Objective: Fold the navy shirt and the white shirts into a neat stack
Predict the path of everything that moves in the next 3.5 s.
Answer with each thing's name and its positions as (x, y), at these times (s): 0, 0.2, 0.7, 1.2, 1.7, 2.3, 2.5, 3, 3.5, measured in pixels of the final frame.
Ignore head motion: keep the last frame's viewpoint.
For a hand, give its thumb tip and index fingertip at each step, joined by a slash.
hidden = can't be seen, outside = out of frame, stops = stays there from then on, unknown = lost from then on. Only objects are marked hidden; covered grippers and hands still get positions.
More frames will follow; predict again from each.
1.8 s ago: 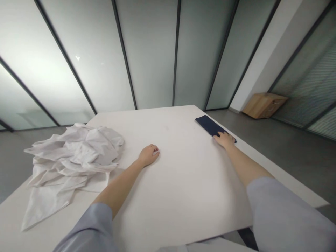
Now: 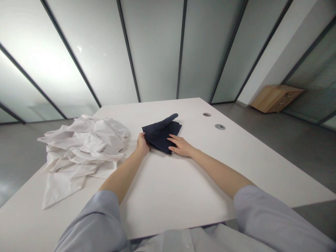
navy short-sleeved shirt: (162, 136) (161, 135) (162, 135) (158, 138) (166, 141) (166, 141) (167, 142) (168, 144) (175, 138)
left hand: (145, 133)/(151, 131) (140, 132)/(137, 126) (163, 143)/(164, 142) unknown
right hand: (169, 148)/(166, 140) (168, 150)/(166, 144) (177, 138)/(177, 142) (173, 143)/(173, 137) (186, 135)/(188, 137) (190, 130)/(188, 130) (187, 129)/(184, 128) (175, 136)/(170, 136) (186, 132)/(188, 132)

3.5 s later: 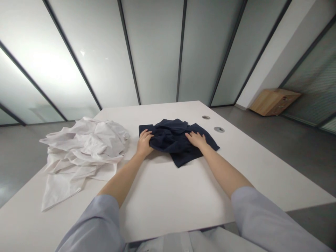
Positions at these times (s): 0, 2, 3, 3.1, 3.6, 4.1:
navy short-sleeved shirt: (175, 140) hidden (92, 137) stops
right hand: (185, 135)/(187, 134) (187, 135)/(187, 139) (176, 143)/(178, 135) (175, 144)/(178, 135) unknown

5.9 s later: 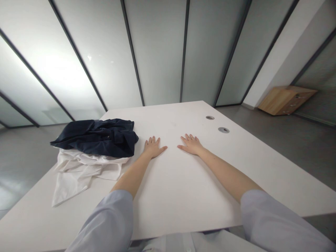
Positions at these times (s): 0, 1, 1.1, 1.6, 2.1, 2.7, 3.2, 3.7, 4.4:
navy short-sleeved shirt: (98, 138) (98, 138) (98, 138) (98, 138) (98, 136) (142, 141) (171, 142) (170, 140) (176, 152)

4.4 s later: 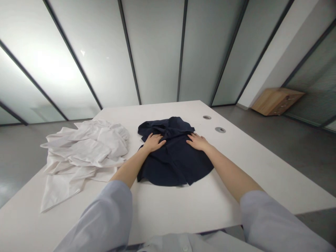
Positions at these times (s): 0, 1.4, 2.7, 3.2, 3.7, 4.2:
navy short-sleeved shirt: (173, 153) (170, 152) (172, 164) (168, 157) (172, 161) (172, 157)
left hand: (165, 142)/(163, 138) (155, 139)/(154, 136) (156, 133)/(153, 129) (157, 117)/(153, 113) (165, 142)/(158, 136) (160, 136)/(156, 132)
right hand: (187, 141)/(187, 136) (181, 138)/(184, 131) (180, 121)/(179, 118) (175, 114)/(174, 112) (175, 139)/(179, 133) (180, 135)/(182, 130)

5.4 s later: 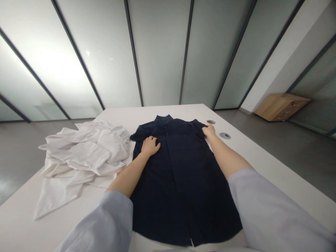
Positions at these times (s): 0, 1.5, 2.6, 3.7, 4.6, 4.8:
left hand: (159, 144)/(157, 140) (150, 138)/(145, 133) unknown
right hand: (203, 129)/(203, 126) (183, 140)/(184, 136) (182, 140)/(184, 136) (182, 143)/(185, 137) (182, 139)/(185, 134) (183, 143)/(186, 137)

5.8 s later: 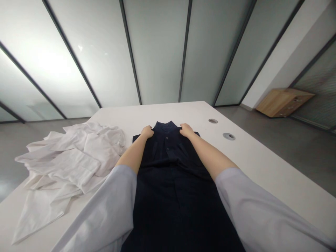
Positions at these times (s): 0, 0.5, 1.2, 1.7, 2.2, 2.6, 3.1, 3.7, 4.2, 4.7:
navy short-sleeved shirt: (173, 178) (173, 184) (173, 183) (174, 180) (172, 172) (171, 164) (170, 156) stops
left hand: (151, 132)/(152, 128) (150, 136)/(150, 134) (165, 144)/(158, 137) (165, 139)/(158, 132) (164, 144)/(156, 137) (164, 143)/(156, 136) (161, 140)/(155, 136) (155, 150)/(150, 144) (150, 151)/(148, 152) (155, 153)/(148, 151)
right hand: (181, 130)/(179, 126) (183, 134)/(181, 132) (175, 137)/(179, 131) (172, 146)/(175, 138) (175, 137)/(177, 131) (176, 139)/(179, 131) (176, 139)/(180, 133) (184, 147)/(185, 140) (187, 149)/(188, 146) (183, 153)/(185, 144)

